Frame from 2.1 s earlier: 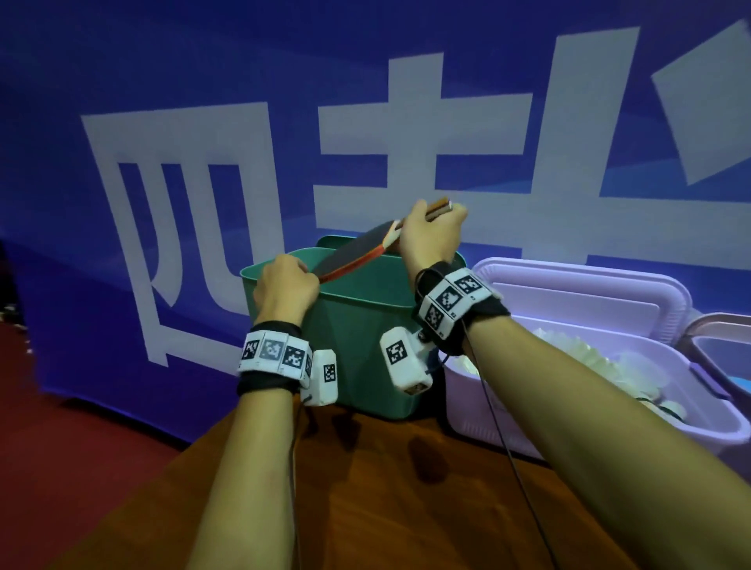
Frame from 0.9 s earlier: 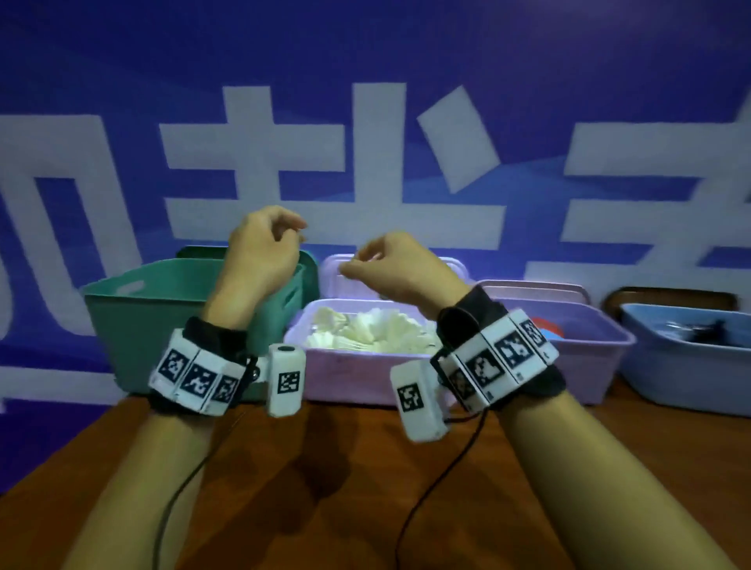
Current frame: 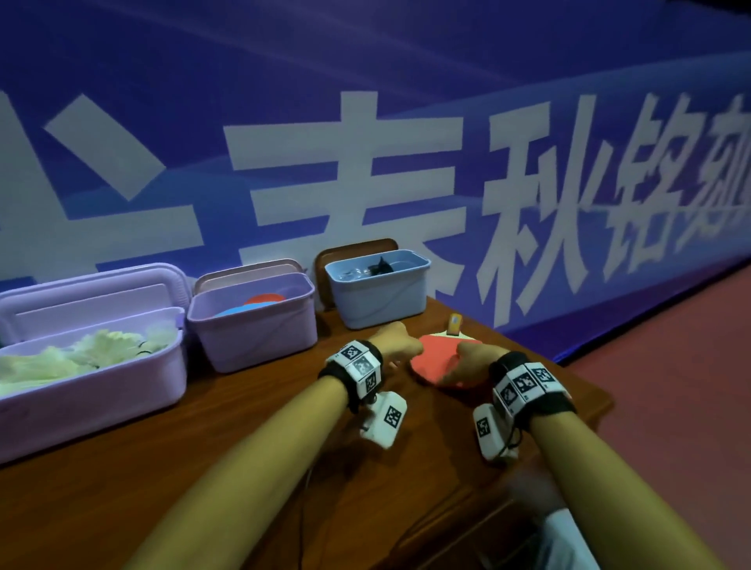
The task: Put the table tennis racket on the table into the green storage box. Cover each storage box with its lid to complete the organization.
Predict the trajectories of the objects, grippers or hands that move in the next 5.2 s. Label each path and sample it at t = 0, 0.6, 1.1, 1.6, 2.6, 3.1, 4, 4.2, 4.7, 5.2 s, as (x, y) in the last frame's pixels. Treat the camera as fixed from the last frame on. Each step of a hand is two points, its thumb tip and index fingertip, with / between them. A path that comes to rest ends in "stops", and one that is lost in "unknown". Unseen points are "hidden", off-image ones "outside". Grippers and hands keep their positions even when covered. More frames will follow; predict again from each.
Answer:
red table tennis racket: (441, 355) (434, 354) (321, 314) (54, 326) outside outside hidden hidden hidden hidden
lavender lid with handle: (88, 303) (88, 303) (88, 303) (88, 303) (88, 303) (88, 303) (88, 303) (76, 298) (73, 302) outside
lavender box of shuttlecocks: (82, 388) (82, 388) (82, 388) (82, 388) (82, 388) (82, 388) (82, 388) (82, 388) (72, 392) (66, 401)
left hand: (418, 352)/(409, 357) (415, 352)/(410, 353) (313, 274)/(312, 283) (48, 294)/(59, 304) outside outside outside outside outside/(12, 413) outside/(20, 415)
right hand: (444, 372)/(442, 360) (436, 377)/(455, 357) (365, 299)/(397, 268) (174, 279)/(192, 275) outside outside (25, 295)/(32, 280) (93, 286)/(103, 270) (95, 288)/(100, 285) outside

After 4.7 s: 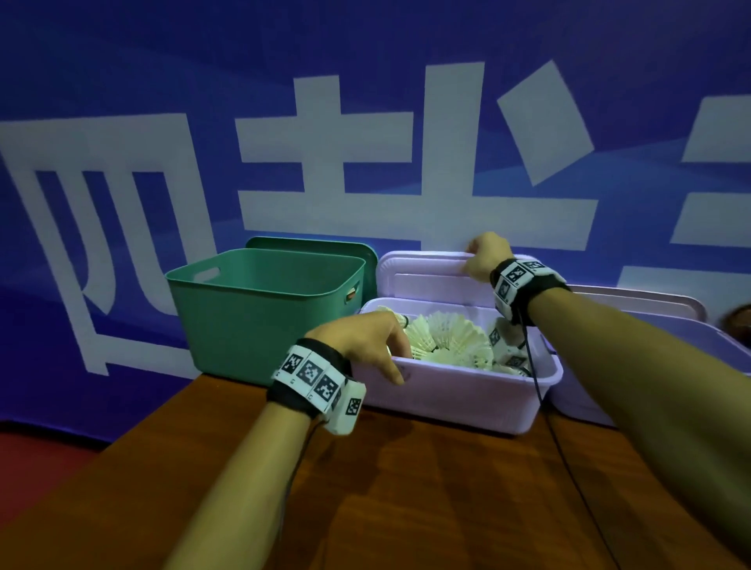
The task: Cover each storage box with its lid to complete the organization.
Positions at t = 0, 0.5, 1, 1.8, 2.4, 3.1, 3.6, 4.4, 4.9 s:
lavender lid with handle: (452, 279) (462, 224) (487, 260) (468, 241) (462, 292) (455, 291) (461, 324) (457, 349) (458, 349)
lavender box of shuttlecocks: (452, 376) (465, 394) (456, 400) (453, 400) (459, 418) stops
left hand: (401, 382)/(407, 372) (412, 394)/(425, 386) (354, 330)/(353, 336) (358, 346)/(333, 371) (323, 212)/(368, 259) (348, 269)/(352, 279) (357, 297)/(352, 329) (355, 330)/(339, 350) (356, 334)/(338, 351)
right hand: (469, 270)/(471, 268) (462, 179)/(471, 173) (492, 185)/(502, 190) (518, 166)/(521, 180) (512, 226)/(543, 239) (544, 294)/(553, 323) (543, 333)/(562, 364) (540, 352)/(568, 377) (540, 346)/(567, 368)

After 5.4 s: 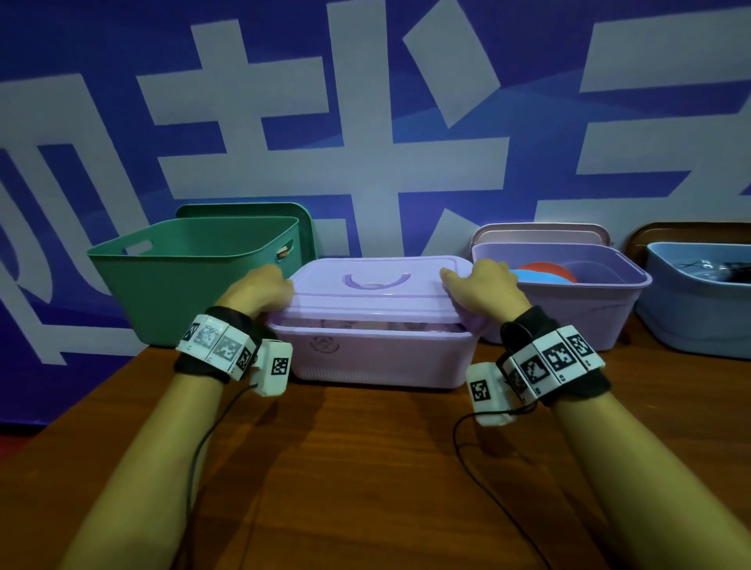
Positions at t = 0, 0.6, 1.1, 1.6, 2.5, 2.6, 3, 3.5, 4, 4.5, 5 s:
lavender lid with handle: (375, 288) (376, 291) (376, 294) (377, 297) (376, 297) (376, 298) (376, 296) (374, 297) (380, 277) (377, 269) (361, 272)
lavender box of shuttlecocks: (378, 353) (378, 353) (378, 353) (378, 353) (378, 358) (378, 359) (378, 357) (376, 357) (380, 333) (384, 317) (380, 315)
left hand: (285, 283)/(276, 295) (282, 292)/(270, 303) (289, 295)/(271, 307) (289, 294)/(270, 311) (295, 297)/(272, 310) (294, 296)/(276, 305) (292, 293)/(283, 302) (308, 285)/(296, 275) (350, 319)/(363, 278) (357, 304)/(366, 270) (482, 261)/(479, 235)
right hand: (442, 269)/(466, 281) (445, 279)/(468, 294) (451, 285)/(482, 311) (472, 295)/(477, 305) (462, 290)/(481, 307) (463, 291)/(482, 308) (462, 294)/(486, 310) (441, 286)/(446, 283) (421, 319)/(427, 285) (428, 305)/(433, 280) (531, 232)/(545, 233)

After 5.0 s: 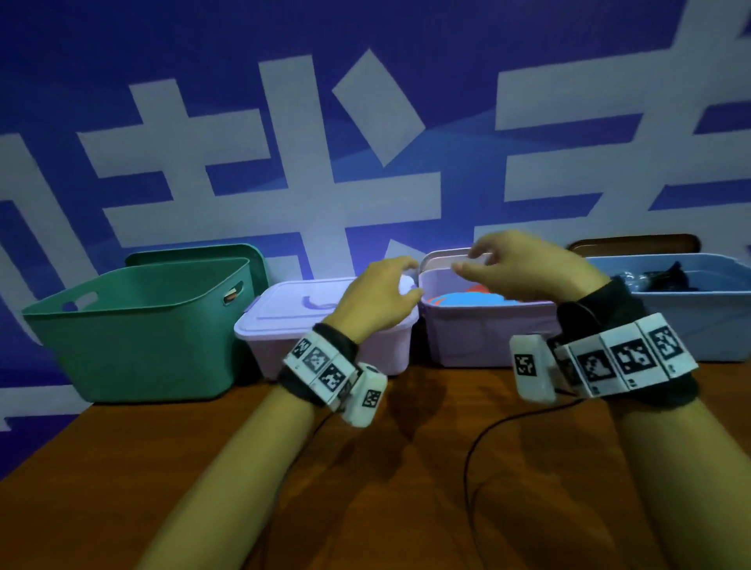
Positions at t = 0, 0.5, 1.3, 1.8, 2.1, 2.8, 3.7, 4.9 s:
pale pink flat lid: (452, 257) (452, 257) (452, 257) (452, 257) (452, 257) (483, 257) (523, 240) (514, 276)
small purple box with colored discs: (487, 320) (487, 320) (503, 315) (507, 318) (508, 317) (524, 322) (537, 339) (537, 339)
left hand: (419, 290)/(416, 265) (478, 287)/(451, 255) (453, 279)/(436, 262) (436, 270)/(435, 262) (451, 252)/(445, 235) (436, 253)/(452, 250) (435, 254)/(472, 241) (454, 294)/(449, 301)
right hand: (452, 262)/(470, 261) (519, 302)/(529, 277) (533, 312)/(540, 295) (533, 318)/(557, 302) (530, 318)/(557, 303) (561, 322)/(582, 314) (595, 227)/(579, 239) (585, 271)/(601, 287)

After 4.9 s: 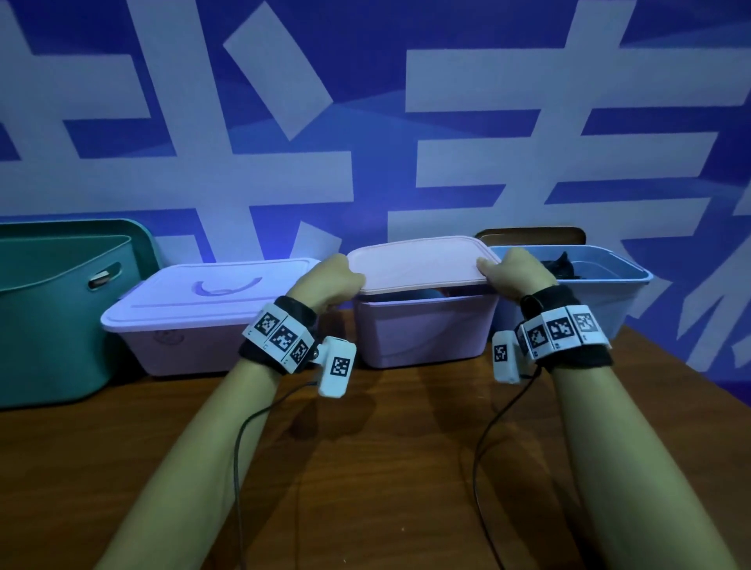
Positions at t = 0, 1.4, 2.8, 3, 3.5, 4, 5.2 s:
pale pink flat lid: (420, 263) (418, 278) (405, 272) (406, 272) (413, 266) (409, 273) (409, 280)
left hand: (356, 281)/(349, 288) (347, 277)/(339, 284) (439, 301)/(428, 300) (443, 300)/(440, 298) (443, 302)/(441, 302) (437, 306)/(452, 299) (369, 269)/(348, 266)
right hand: (482, 260)/(497, 275) (499, 279)/(503, 282) (455, 272)/(466, 278) (459, 272)/(471, 277) (486, 267)/(496, 276) (481, 273)/(479, 269) (470, 261)/(469, 257)

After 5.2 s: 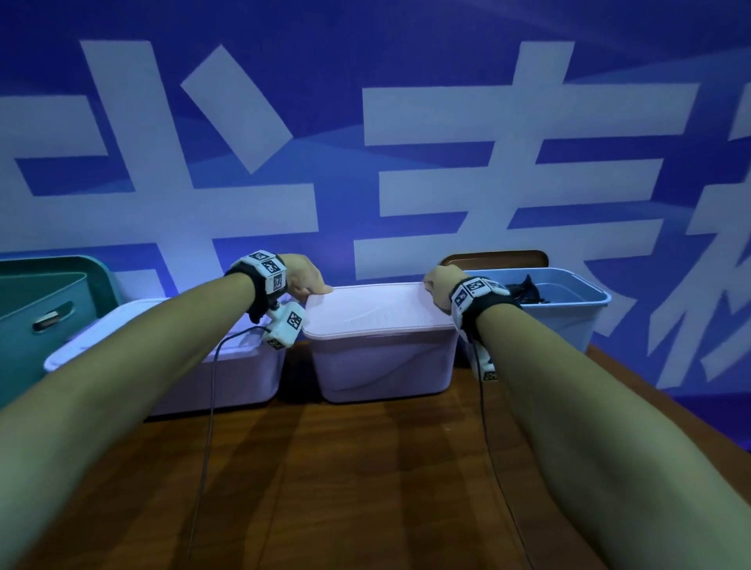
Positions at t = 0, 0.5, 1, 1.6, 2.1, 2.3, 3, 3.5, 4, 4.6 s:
pale pink flat lid: (378, 308) (380, 308) (380, 307) (378, 308) (386, 302) (385, 296) (432, 299) stops
small purple box with colored discs: (383, 358) (383, 358) (383, 358) (383, 361) (386, 357) (383, 349) (389, 341) stops
brown flat lid: (495, 260) (495, 260) (495, 260) (495, 260) (495, 260) (495, 260) (495, 260) (498, 258) (497, 260) (541, 219)
light blue storage box: (542, 308) (542, 308) (542, 308) (542, 308) (542, 308) (542, 308) (542, 308) (542, 308) (542, 319) (543, 329)
left hand: (335, 298)/(315, 295) (351, 300)/(336, 308) (381, 341)/(398, 314) (385, 338)/(394, 311) (396, 325)/(397, 310) (389, 320)/(393, 301) (432, 313)/(416, 300) (471, 268)/(457, 252) (459, 269)/(453, 263) (506, 192)/(511, 189)
right hand: (436, 288)/(436, 283) (442, 287)/(436, 293) (441, 287)/(434, 291) (408, 298)/(415, 302) (409, 323)/(414, 315) (405, 323)/(409, 312) (452, 294)/(463, 281) (532, 279)/(541, 292) (512, 333)/(519, 322) (546, 281)/(551, 274)

